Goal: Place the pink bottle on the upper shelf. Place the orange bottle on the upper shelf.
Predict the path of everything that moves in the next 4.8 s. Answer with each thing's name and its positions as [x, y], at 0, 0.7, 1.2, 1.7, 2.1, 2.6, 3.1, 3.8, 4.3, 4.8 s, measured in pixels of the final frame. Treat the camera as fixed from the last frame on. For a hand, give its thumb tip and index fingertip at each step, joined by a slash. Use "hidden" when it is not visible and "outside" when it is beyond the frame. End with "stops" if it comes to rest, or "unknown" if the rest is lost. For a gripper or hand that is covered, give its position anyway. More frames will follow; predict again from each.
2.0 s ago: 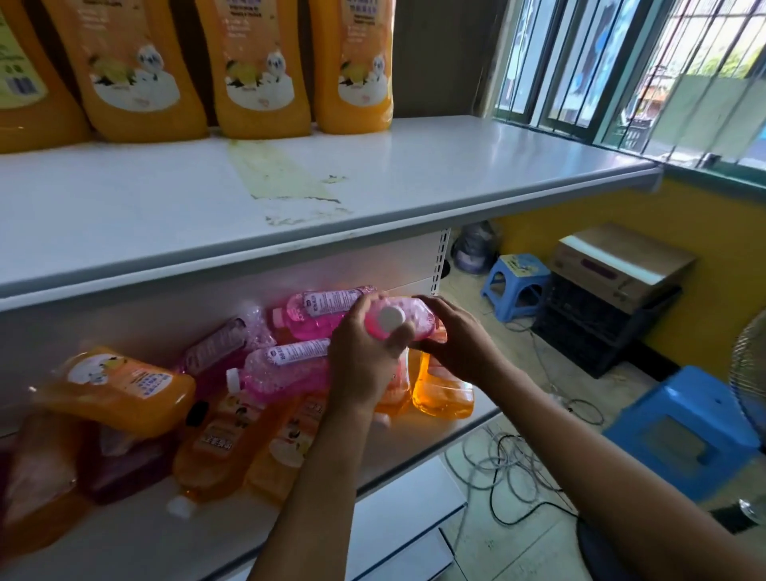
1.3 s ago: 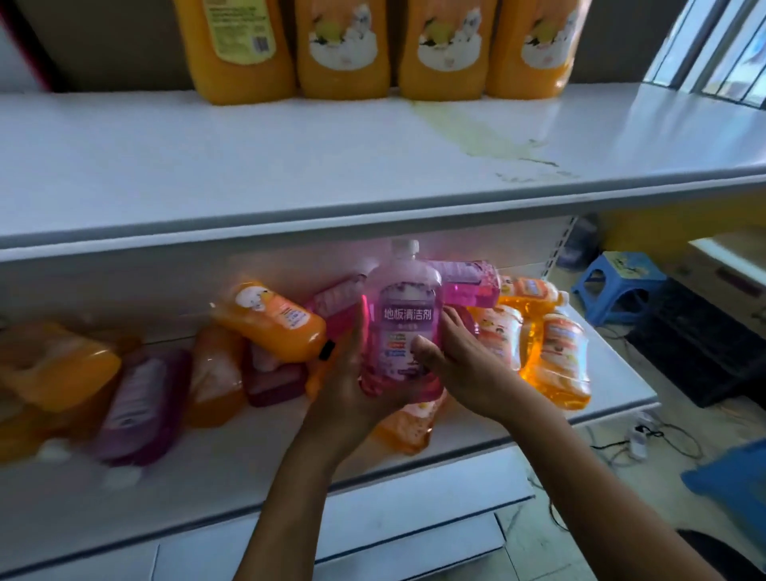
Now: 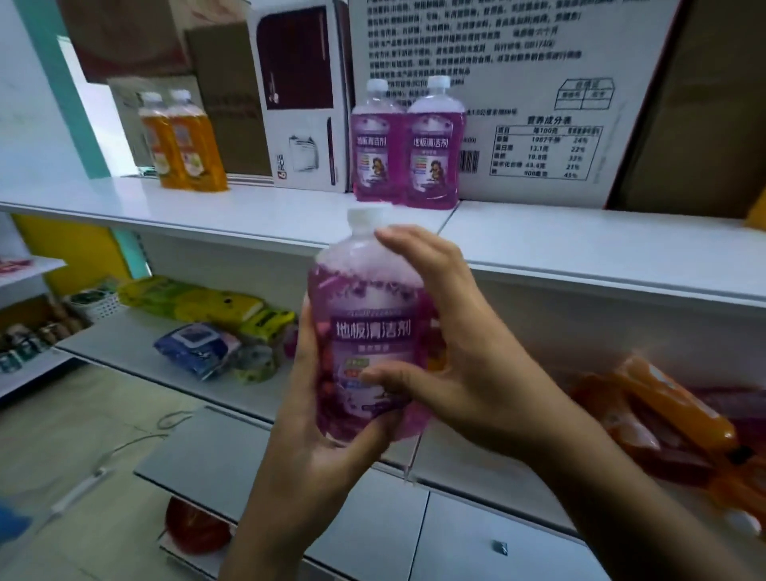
pink bottle with white cap: [371, 335] [502, 164] [501, 153] stops
left hand: [398, 408]/[321, 295] [508, 227]/[468, 129] [472, 211]/[464, 202] [460, 202]/[456, 217] [460, 176]/[466, 165] [593, 399]/[596, 375] outside outside outside outside
right hand: [367, 367]/[380, 232] [498, 182]/[501, 75] [501, 169]/[498, 93] [514, 167]/[502, 75] [531, 187]/[569, 59] outside outside outside outside outside

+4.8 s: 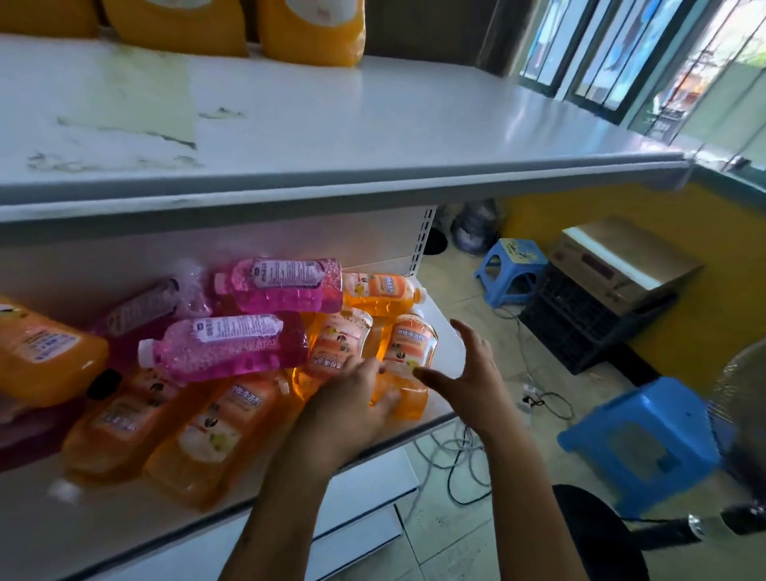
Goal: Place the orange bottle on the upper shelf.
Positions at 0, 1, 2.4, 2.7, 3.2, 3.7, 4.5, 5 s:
orange bottle with white cap: [405, 363] [423, 368] hidden hidden hidden hidden hidden hidden
left hand: [399, 383]/[391, 357] [442, 391]/[385, 351] unknown
right hand: [414, 370]/[452, 318] [421, 371]/[405, 315] unknown

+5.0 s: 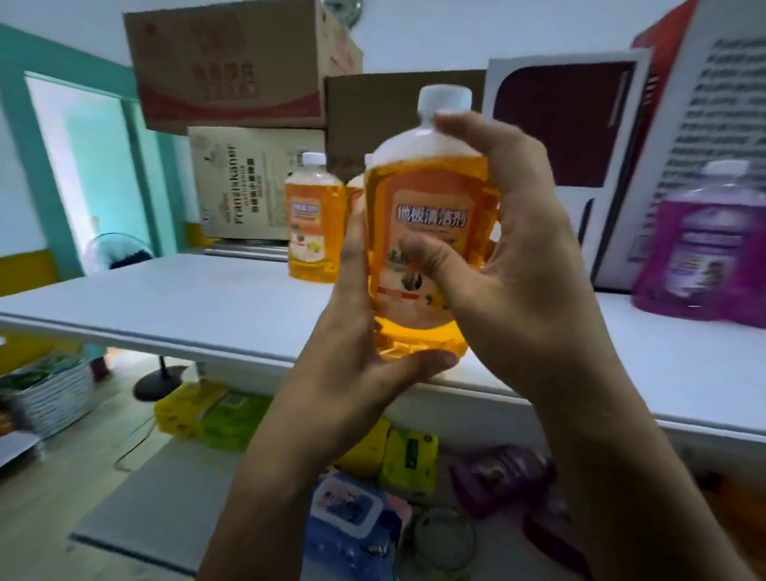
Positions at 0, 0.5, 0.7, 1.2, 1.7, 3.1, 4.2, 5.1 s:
orange bottle with white cap: [427, 234] [447, 253] [449, 246] [446, 233] [445, 231] hidden hidden hidden
left hand: [457, 352]/[368, 201] [471, 334]/[418, 230] [455, 315]/[419, 273] [456, 322]/[426, 295] [458, 322]/[428, 297] unknown
right hand: [407, 240]/[435, 126] [429, 263]/[427, 162] [436, 254]/[433, 168] [445, 239]/[437, 172] [448, 242]/[436, 168] unknown

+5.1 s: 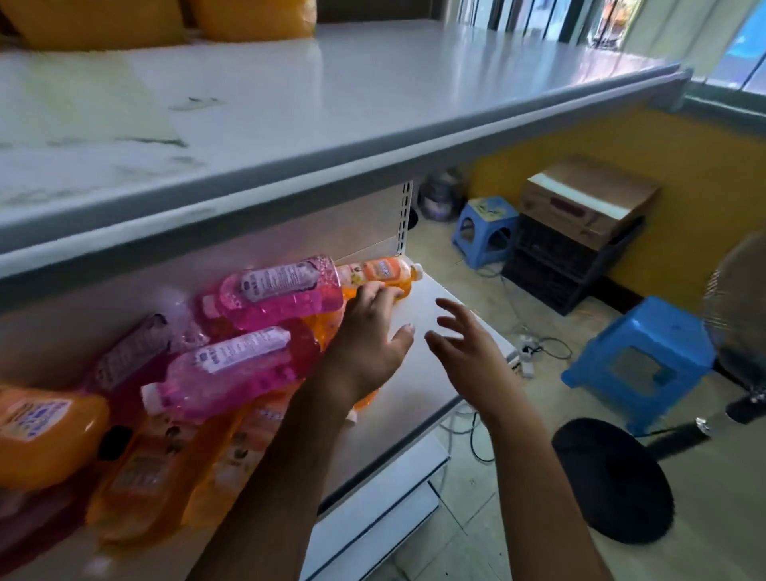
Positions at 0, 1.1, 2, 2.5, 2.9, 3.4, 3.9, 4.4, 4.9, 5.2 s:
orange bottle with white cap: [377, 276] [401, 272] [477, 276] [473, 277] [371, 278] [1, 487] hidden hidden hidden hidden
left hand: [413, 319]/[402, 284] [389, 290]/[380, 256] [475, 284]/[455, 255] [472, 280]/[447, 244] [371, 280]/[339, 251] outside unknown
right hand: [427, 331]/[435, 300] [403, 276]/[412, 253] [492, 254]/[492, 234] [472, 266]/[485, 214] [382, 271]/[378, 205] [72, 394]/outside unknown

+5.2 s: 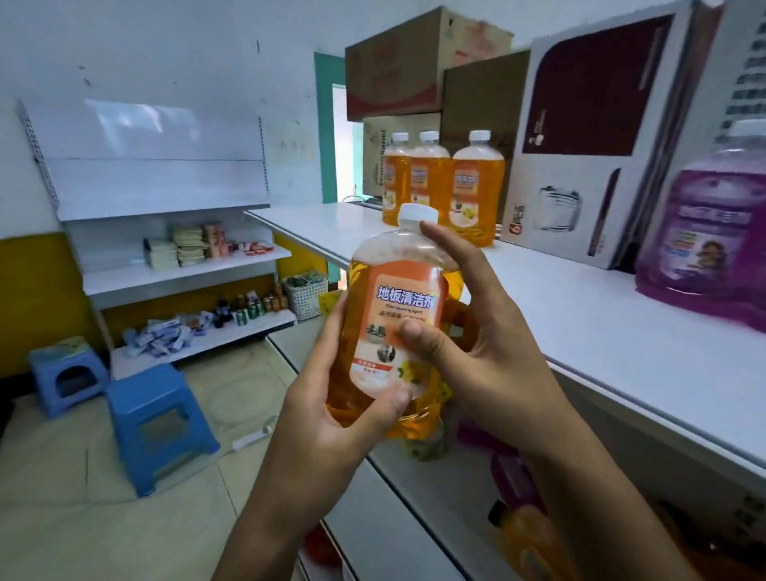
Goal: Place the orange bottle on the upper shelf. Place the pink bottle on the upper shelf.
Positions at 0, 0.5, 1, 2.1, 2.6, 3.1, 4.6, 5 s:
orange bottle with white cap: [395, 329] [359, 262] [387, 214] [501, 206] [521, 201] stops
left hand: [406, 392]/[353, 293] [356, 309]/[340, 235] [361, 254]/[375, 177] [408, 264]/[448, 256] [413, 268]/[446, 259] [403, 246]/[439, 215] unknown
right hand: [396, 321]/[419, 224] [349, 258]/[377, 181] [365, 229]/[386, 133] [498, 225]/[493, 147] [520, 223]/[519, 147] [499, 226]/[540, 143] unknown

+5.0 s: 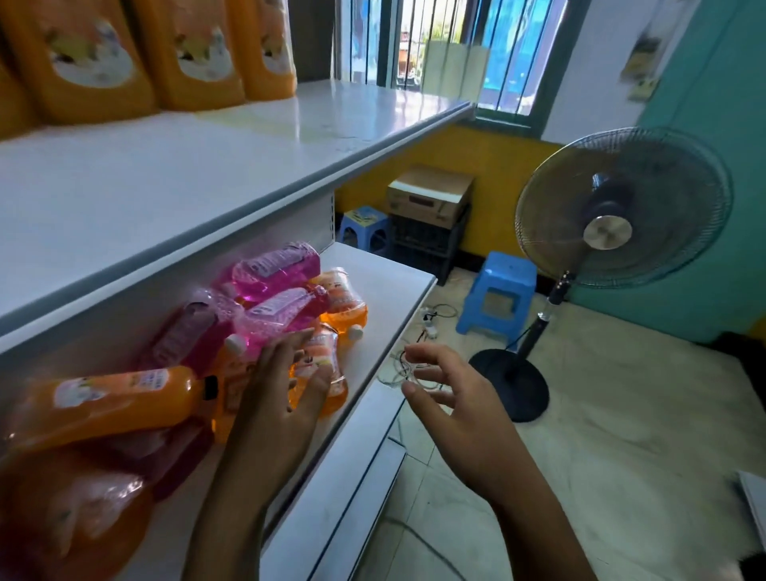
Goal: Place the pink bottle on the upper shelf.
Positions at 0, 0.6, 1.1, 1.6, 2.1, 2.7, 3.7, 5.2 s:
pink bottle with white cap: [280, 315] [280, 315] [280, 315] [271, 323] [302, 288] [268, 345] hidden hidden
left hand: [327, 369]/[324, 330] [323, 298]/[305, 275] [291, 333]/[257, 315] [292, 340]/[276, 316] [323, 321]/[286, 309] [291, 367]/[220, 363] unknown
right hand: [405, 382]/[402, 348] [360, 310]/[357, 277] [311, 327]/[284, 273] [301, 321]/[274, 287] [338, 293]/[317, 290] [290, 346]/[266, 254] unknown

